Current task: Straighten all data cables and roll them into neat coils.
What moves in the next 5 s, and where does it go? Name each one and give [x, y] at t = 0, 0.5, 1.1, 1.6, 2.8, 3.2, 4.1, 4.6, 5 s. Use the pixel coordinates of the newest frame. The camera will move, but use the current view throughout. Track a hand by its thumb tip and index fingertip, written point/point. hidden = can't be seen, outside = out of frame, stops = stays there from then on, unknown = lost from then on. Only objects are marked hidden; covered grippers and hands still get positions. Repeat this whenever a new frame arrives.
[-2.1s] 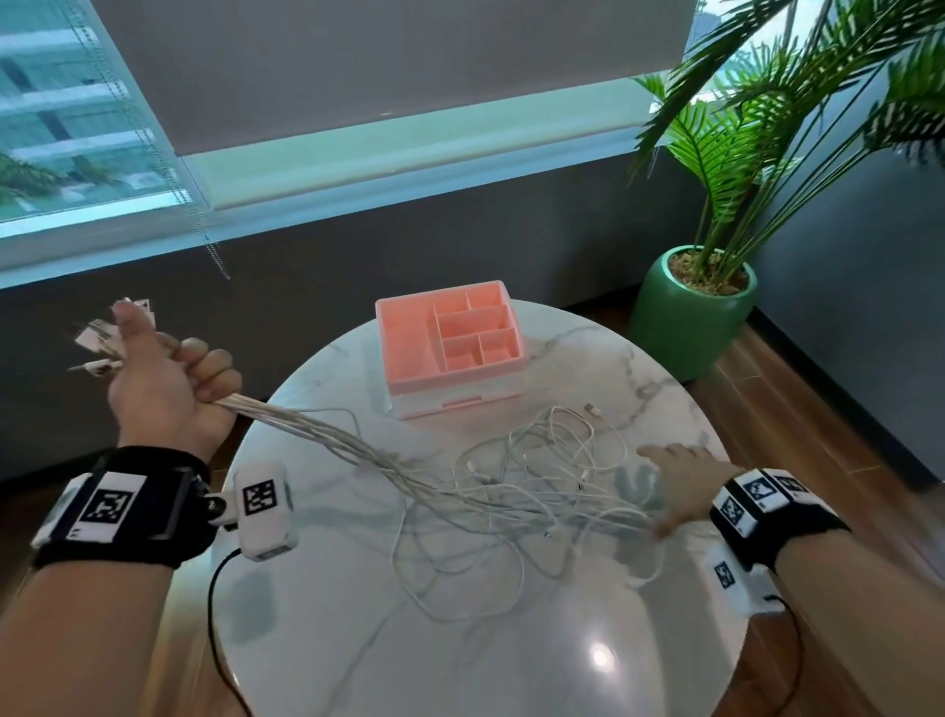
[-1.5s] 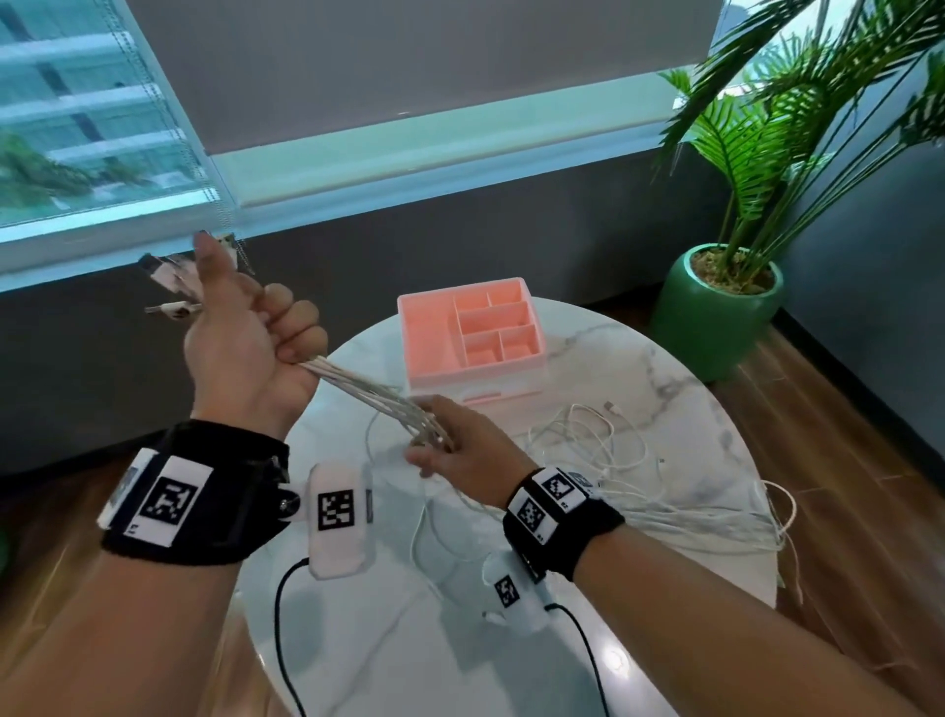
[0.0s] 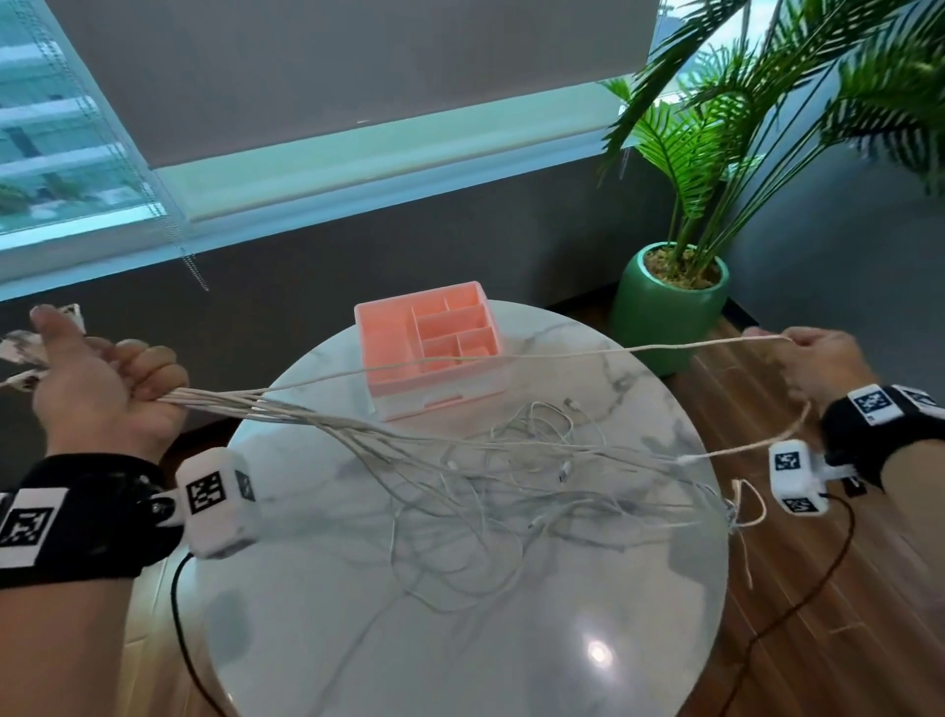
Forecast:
bundle of white data cables: [376, 444] [384, 452] [366, 403] [350, 383] [511, 509] [483, 511] [436, 481] [421, 476] [434, 507]
white data cable: [543, 429] [543, 429] [543, 429] [543, 429] [543, 429] [534, 433] [515, 406] [490, 423] [553, 355]
right hand: [741, 330]/[764, 365] [761, 463]/[759, 471] [390, 484]/[389, 325] [509, 433]/[531, 436] [682, 540]/[705, 506] [588, 441]/[591, 440] [401, 425]/[384, 418] [462, 456]/[471, 466] [594, 351]/[593, 356]

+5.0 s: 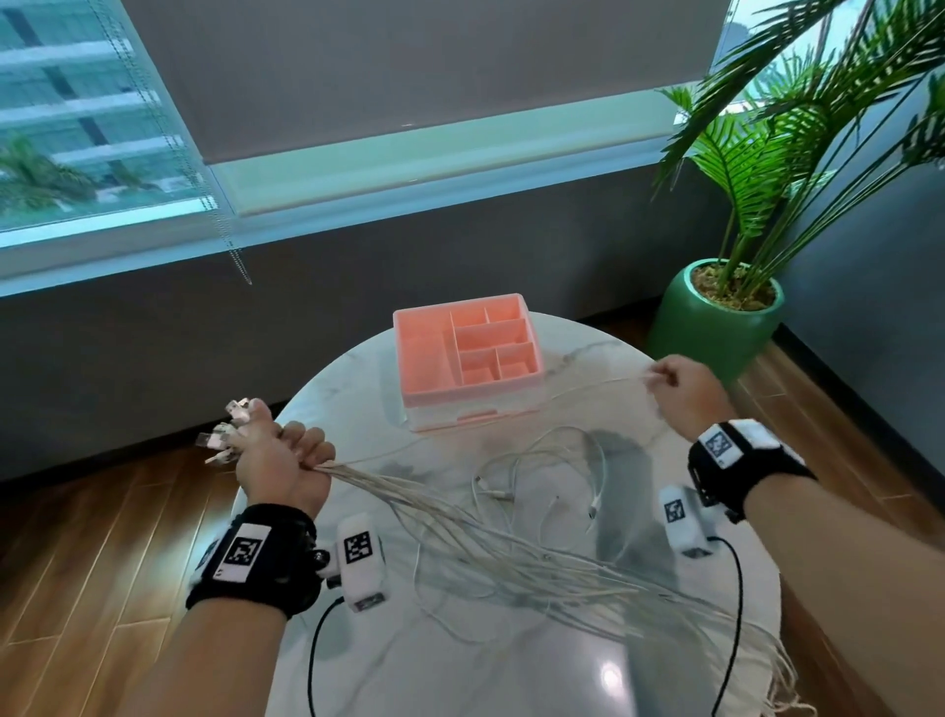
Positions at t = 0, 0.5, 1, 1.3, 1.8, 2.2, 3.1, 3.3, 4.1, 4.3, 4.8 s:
bundle of white data cables: [465, 532] [460, 539] [462, 548] [440, 563] [450, 555] [450, 563] [427, 551] [428, 535] [415, 507] [402, 489] [410, 536]
white data cable: [605, 384] [725, 297] [777, 157] [705, 308] [803, 539] hidden hidden hidden hidden hidden hidden
white data cable: [532, 458] [532, 458] [532, 458] [532, 458] [532, 458] [539, 442] [447, 421] [401, 421] [354, 438] [389, 433] [471, 417]
left hand: [261, 403]/[274, 434] [254, 399]/[265, 431] [255, 398]/[265, 430] [233, 409]/[248, 436] [259, 381]/[269, 417] [279, 376]/[284, 413] [335, 361]/[349, 395] [342, 347]/[371, 356] [311, 339]/[331, 382] [258, 337]/[285, 380] [291, 334]/[305, 379]
right hand: [645, 379]/[643, 384] [754, 271]/[729, 312] [821, 151]/[823, 131] [737, 325]/[746, 360] [831, 526]/[853, 541] [571, 468]/[575, 470] [455, 283]/[458, 290] [379, 288]/[384, 295] [384, 442]/[377, 436] [441, 439]/[445, 452] [490, 361]/[509, 386]

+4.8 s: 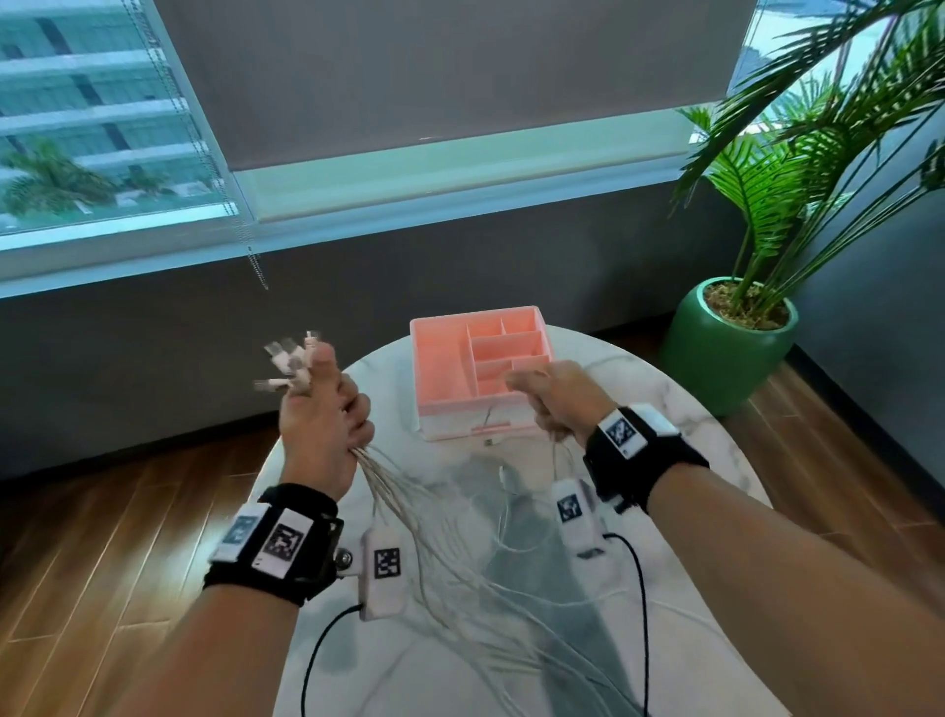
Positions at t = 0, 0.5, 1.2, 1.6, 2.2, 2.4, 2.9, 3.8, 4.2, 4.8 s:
bundle of white data cables: [428, 547] [453, 554] [436, 551] [440, 578] [474, 575] [484, 559] [445, 509] [496, 540] [460, 537] [455, 531]
white data cable: [517, 429] [475, 448] [575, 316] [745, 450] [666, 609] hidden hidden hidden hidden hidden
white data cable: hidden hidden hidden [553, 465] [553, 465] [553, 465] [553, 465] [553, 465] [535, 556] [482, 411]
left hand: [317, 340]/[329, 385] [415, 359]/[412, 379] [327, 354]/[335, 371] [345, 359]/[362, 369] [382, 340]/[401, 369] [409, 338]/[406, 384] [270, 367]/[277, 412] [361, 418]/[358, 450] [377, 418]/[373, 450] [417, 405]/[400, 440]
right hand: [510, 373]/[529, 398] [418, 402]/[428, 417] [615, 332]/[595, 355] [758, 458]/[769, 483] [661, 457]/[660, 434] [443, 470]/[433, 433] [528, 585]/[560, 594] [605, 567]/[636, 549] [500, 455]/[508, 440] [461, 388]/[468, 386]

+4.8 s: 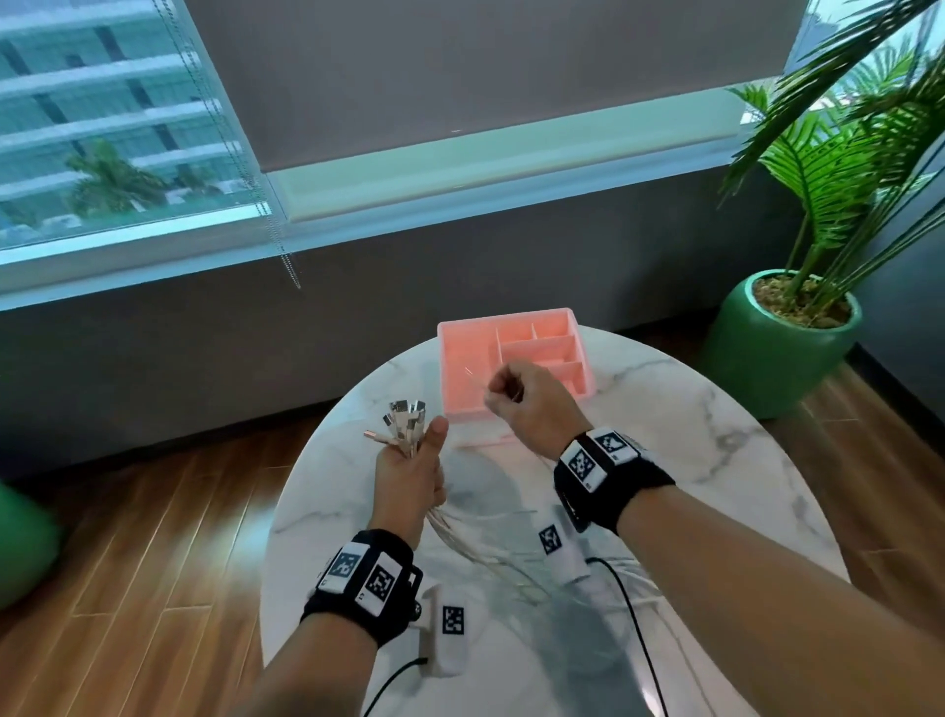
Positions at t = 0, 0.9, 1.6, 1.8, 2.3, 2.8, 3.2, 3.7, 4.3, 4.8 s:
bundle of white data cables: [480, 554] [492, 540] [496, 566] [479, 563] [499, 570] [487, 570] [480, 576] [516, 586] [437, 510] [519, 426]
white data cable: [509, 429] [573, 478] [625, 491] [630, 493] [609, 502] [575, 511] [624, 519] [570, 535] hidden hidden
left hand: [442, 419]/[424, 456] [346, 402]/[363, 436] [323, 405]/[336, 437] [292, 416]/[308, 442] [310, 401]/[329, 427] [292, 409]/[312, 439] [278, 418]/[301, 444] [343, 388]/[357, 422] [259, 366]/[279, 410] [379, 441]/[380, 468]
right hand: [489, 401]/[496, 400] [618, 486]/[620, 489] [736, 506]/[745, 523] [829, 549]/[850, 574] [728, 510]/[722, 498] [685, 539]/[673, 519] [826, 549]/[823, 549] [616, 501]/[621, 461] [510, 564]/[539, 580] [624, 403]/[664, 428]

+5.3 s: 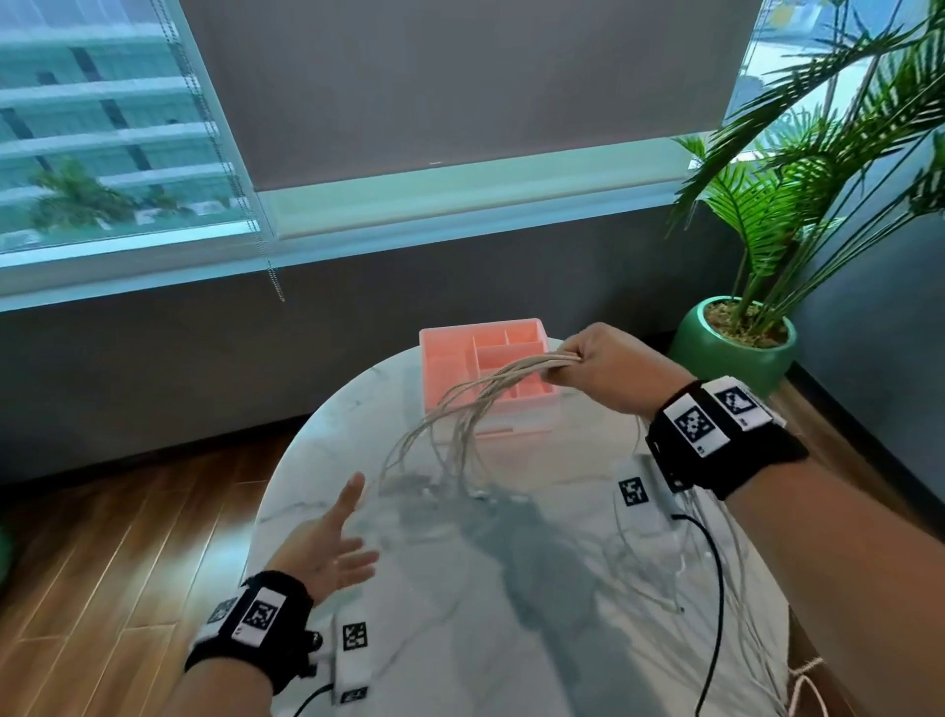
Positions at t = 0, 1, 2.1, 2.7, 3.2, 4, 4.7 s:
bundle of white data cables: [495, 384] [504, 298] [443, 401] [447, 424] [418, 393] [446, 488] [497, 464]
left hand: [366, 476]/[356, 517] [470, 430]/[437, 474] [422, 388]/[412, 441] [447, 426]/[427, 461] [349, 346]/[366, 389] [467, 432]/[469, 448] [508, 474]/[475, 498]
right hand: [539, 372]/[568, 395] [562, 224]/[596, 241] [443, 418]/[445, 400] [469, 429]/[484, 427] [483, 508]/[512, 528] [480, 558]/[495, 558] [517, 450]/[519, 444]

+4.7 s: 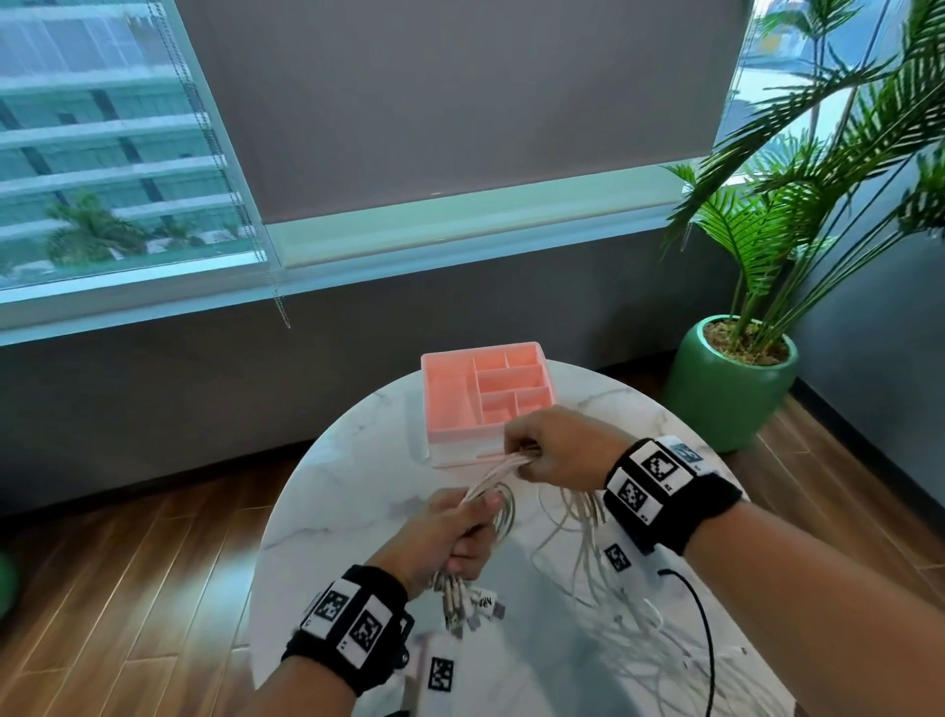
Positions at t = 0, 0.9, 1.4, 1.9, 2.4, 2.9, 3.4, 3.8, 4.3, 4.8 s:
bundle of white data cables: [495, 488] [417, 408] [426, 407] [439, 407] [422, 438] [404, 432] [453, 400] [443, 406] [411, 411] [419, 403]
left hand: [506, 497]/[474, 521] [363, 385]/[383, 418] [397, 373]/[387, 414] [411, 376]/[404, 417] [397, 416]/[391, 451] [368, 407]/[365, 440] [434, 376]/[419, 408] [429, 377]/[404, 414] [363, 381]/[354, 424] [366, 355]/[380, 391]
right hand: [515, 473]/[517, 468] [593, 453]/[608, 460] [607, 514]/[606, 475] [544, 436]/[552, 434] [575, 373]/[567, 388] [683, 407]/[676, 405] [590, 356]/[615, 322] [469, 417]/[482, 412] [571, 413]/[590, 436] [535, 489]/[563, 516]

